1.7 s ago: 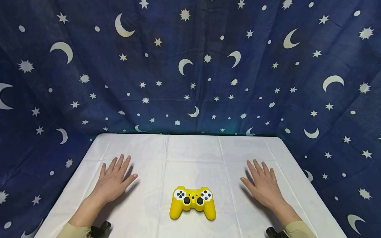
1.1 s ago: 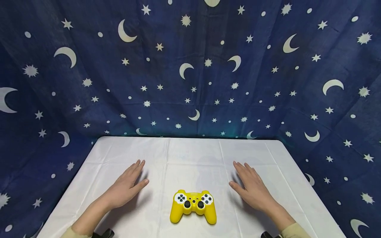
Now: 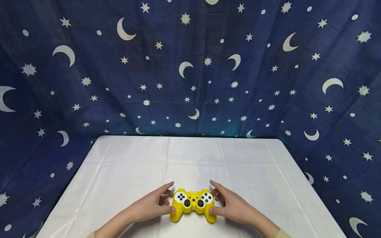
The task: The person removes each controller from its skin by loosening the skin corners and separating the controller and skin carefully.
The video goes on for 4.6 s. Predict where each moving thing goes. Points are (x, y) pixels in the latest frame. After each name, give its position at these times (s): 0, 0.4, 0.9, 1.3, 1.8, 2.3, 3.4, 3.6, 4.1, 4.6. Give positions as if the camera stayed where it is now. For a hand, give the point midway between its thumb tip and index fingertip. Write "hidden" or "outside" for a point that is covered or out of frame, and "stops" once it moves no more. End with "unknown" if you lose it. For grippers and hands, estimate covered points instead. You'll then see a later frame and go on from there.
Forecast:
white game controller: (193, 202) (194, 202) (194, 201) (194, 192) (193, 180) stops
yellow silicone controller skin: (193, 205) (194, 205) (194, 204) (194, 197) (193, 185) stops
left hand: (176, 197) (179, 200) (181, 201) (182, 192) (182, 180) (181, 182) (185, 178) stops
right hand: (209, 196) (209, 199) (208, 201) (208, 193) (207, 181) stops

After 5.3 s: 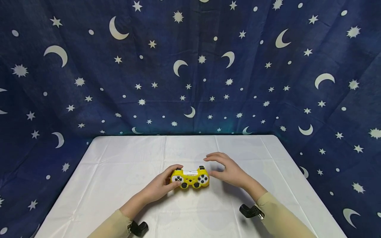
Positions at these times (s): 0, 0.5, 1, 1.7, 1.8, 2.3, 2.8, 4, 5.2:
right hand: (207, 168) (199, 173) (200, 176) (199, 176) (199, 175) (207, 171) (208, 172) (206, 171) (206, 165)

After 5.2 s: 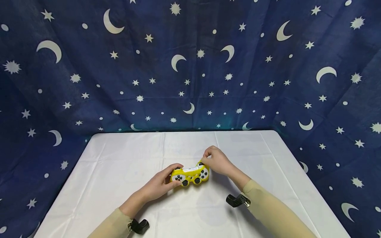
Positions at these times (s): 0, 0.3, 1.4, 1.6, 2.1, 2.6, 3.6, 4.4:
left hand: (183, 176) (183, 177) (183, 174) (182, 174) (183, 173) (182, 173) (181, 166) (185, 167)
right hand: (206, 162) (207, 164) (217, 182) (214, 180) (210, 175) (204, 177) stops

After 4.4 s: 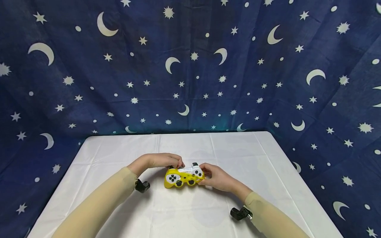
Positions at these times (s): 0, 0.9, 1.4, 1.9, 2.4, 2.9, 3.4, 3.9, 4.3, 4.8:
left hand: (180, 169) (178, 166) (178, 169) (178, 170) (177, 166) (176, 160) (163, 164) (164, 176) stops

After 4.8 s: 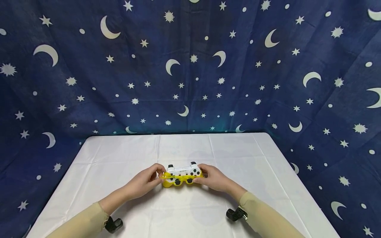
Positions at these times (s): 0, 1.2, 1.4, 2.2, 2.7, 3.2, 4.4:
white game controller: (183, 173) (183, 173) (183, 172) (183, 169) (182, 168) (181, 166) (181, 170)
yellow silicone controller skin: (183, 178) (183, 179) (183, 178) (183, 174) (182, 173) (182, 170) (181, 175)
left hand: (165, 177) (165, 180) (168, 180) (166, 176) (165, 177) (165, 175) (173, 170)
right hand: (193, 177) (193, 175) (193, 174) (201, 173) (201, 177) (201, 176) (194, 174)

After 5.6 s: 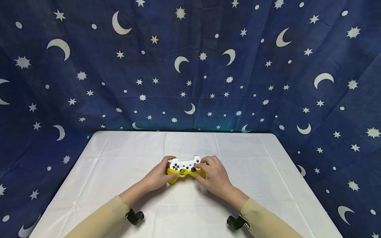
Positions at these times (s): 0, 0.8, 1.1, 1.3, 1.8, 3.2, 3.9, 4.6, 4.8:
left hand: (178, 167) (176, 166) (177, 166) (176, 165) (177, 166) (178, 175) (177, 177) (177, 184) (177, 181)
right hand: (195, 174) (187, 179) (187, 180) (187, 182) (186, 176) (187, 178) (199, 168) stops

